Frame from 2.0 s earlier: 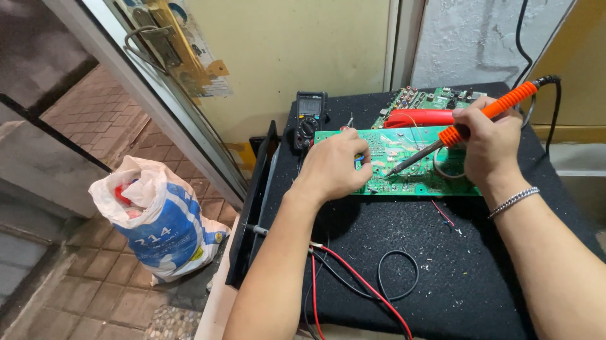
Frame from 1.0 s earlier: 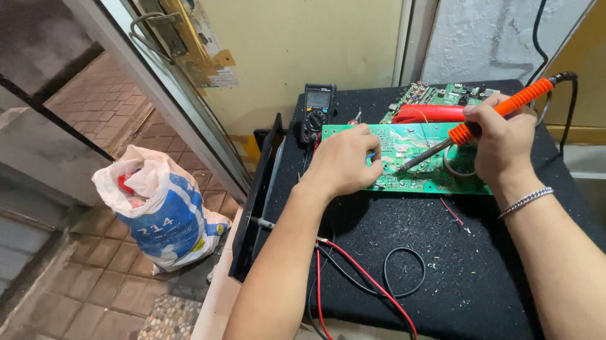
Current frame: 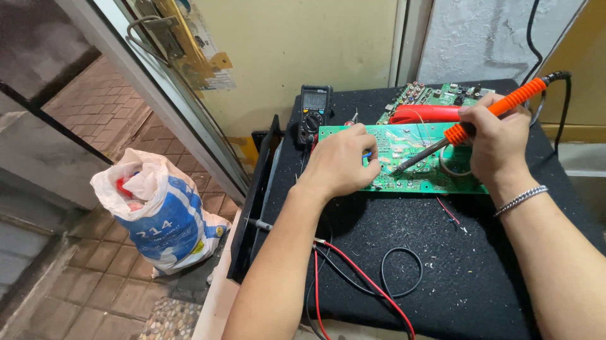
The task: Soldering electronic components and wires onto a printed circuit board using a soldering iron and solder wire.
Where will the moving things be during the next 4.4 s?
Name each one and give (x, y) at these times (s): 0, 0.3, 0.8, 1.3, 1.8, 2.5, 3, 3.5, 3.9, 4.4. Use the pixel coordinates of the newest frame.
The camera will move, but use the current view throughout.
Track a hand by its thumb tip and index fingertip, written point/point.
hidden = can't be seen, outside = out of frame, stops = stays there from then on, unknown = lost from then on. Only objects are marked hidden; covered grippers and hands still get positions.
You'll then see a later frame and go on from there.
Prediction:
small blue and yellow solder wire spool: (365, 156) (367, 157) (367, 157) (367, 157) (367, 155) (369, 160) (369, 160) (369, 159) (366, 151) (346, 132)
left hand: (374, 161)/(370, 162) (373, 161)/(370, 162) (373, 161)/(370, 162) (374, 162)/(371, 162) (374, 158)/(371, 159) (375, 164)/(372, 165) (375, 163)/(372, 164) (376, 162)/(373, 163) (374, 153)/(370, 154) (358, 123)/(354, 128)

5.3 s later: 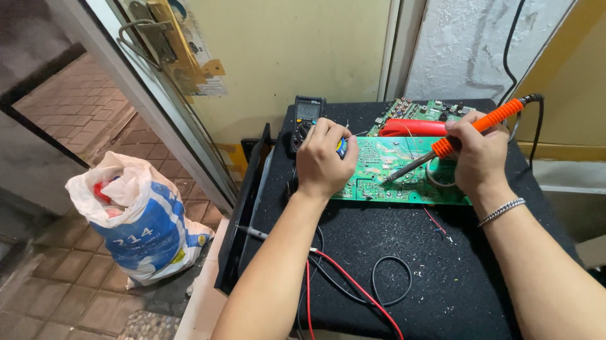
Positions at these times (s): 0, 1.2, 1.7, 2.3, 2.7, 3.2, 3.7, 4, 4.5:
small blue and yellow solder wire spool: (341, 146) (357, 165) (361, 171) (361, 172) (362, 172) (361, 172) (363, 172) stops
left hand: (349, 136)/(347, 140) (366, 169)/(363, 167) (370, 176)/(367, 175) stops
right hand: (450, 124)/(462, 141) (452, 125)/(458, 140) (451, 126)/(459, 140) (449, 126)/(455, 139) stops

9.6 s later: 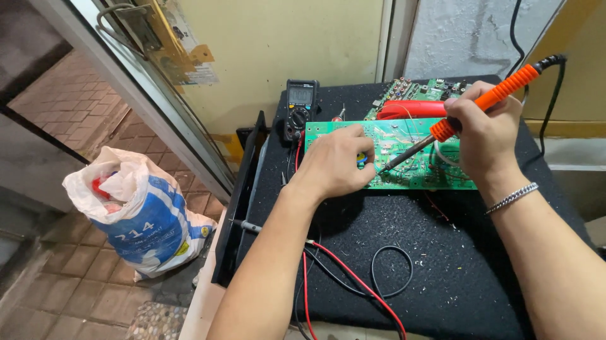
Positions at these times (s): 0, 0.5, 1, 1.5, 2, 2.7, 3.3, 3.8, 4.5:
small blue and yellow solder wire spool: (361, 160) (362, 159) (362, 159) (362, 159) (363, 159) (360, 152) stops
left hand: (367, 165)/(366, 163) (368, 165)/(367, 163) (366, 165)/(366, 164) (366, 165)/(365, 163) (366, 164)/(366, 163) (366, 156)/(363, 154) (367, 152)/(362, 150) stops

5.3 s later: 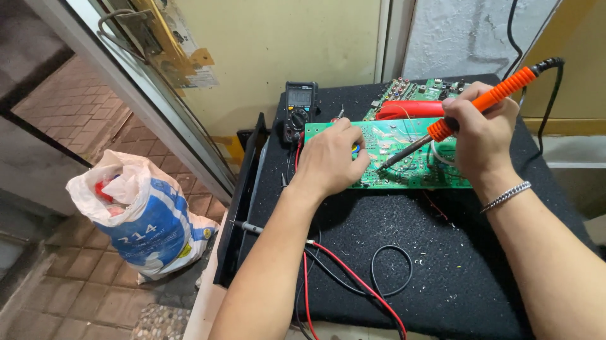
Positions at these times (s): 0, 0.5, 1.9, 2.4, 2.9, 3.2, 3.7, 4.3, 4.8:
orange-handled soldering iron: (454, 119) (455, 119) outside (505, 121) (469, 157) (469, 156) (469, 152) (467, 155) (468, 157)
small blue and yellow solder wire spool: (355, 149) (355, 149) (339, 139) (328, 153) (323, 161) (328, 161) stops
left hand: (361, 151)/(357, 150) (364, 151)/(358, 149) (352, 125)/(350, 125) (334, 148)/(329, 148) (333, 149)/(332, 151) (338, 150)/(336, 151) (343, 150)/(342, 152) stops
right hand: (448, 102)/(453, 118) (448, 102)/(451, 117) outside (529, 117)/(516, 115) (480, 141)/(474, 154) (480, 140)/(481, 152) (478, 133)/(477, 149) (475, 138)/(469, 150) (476, 139)/(469, 150)

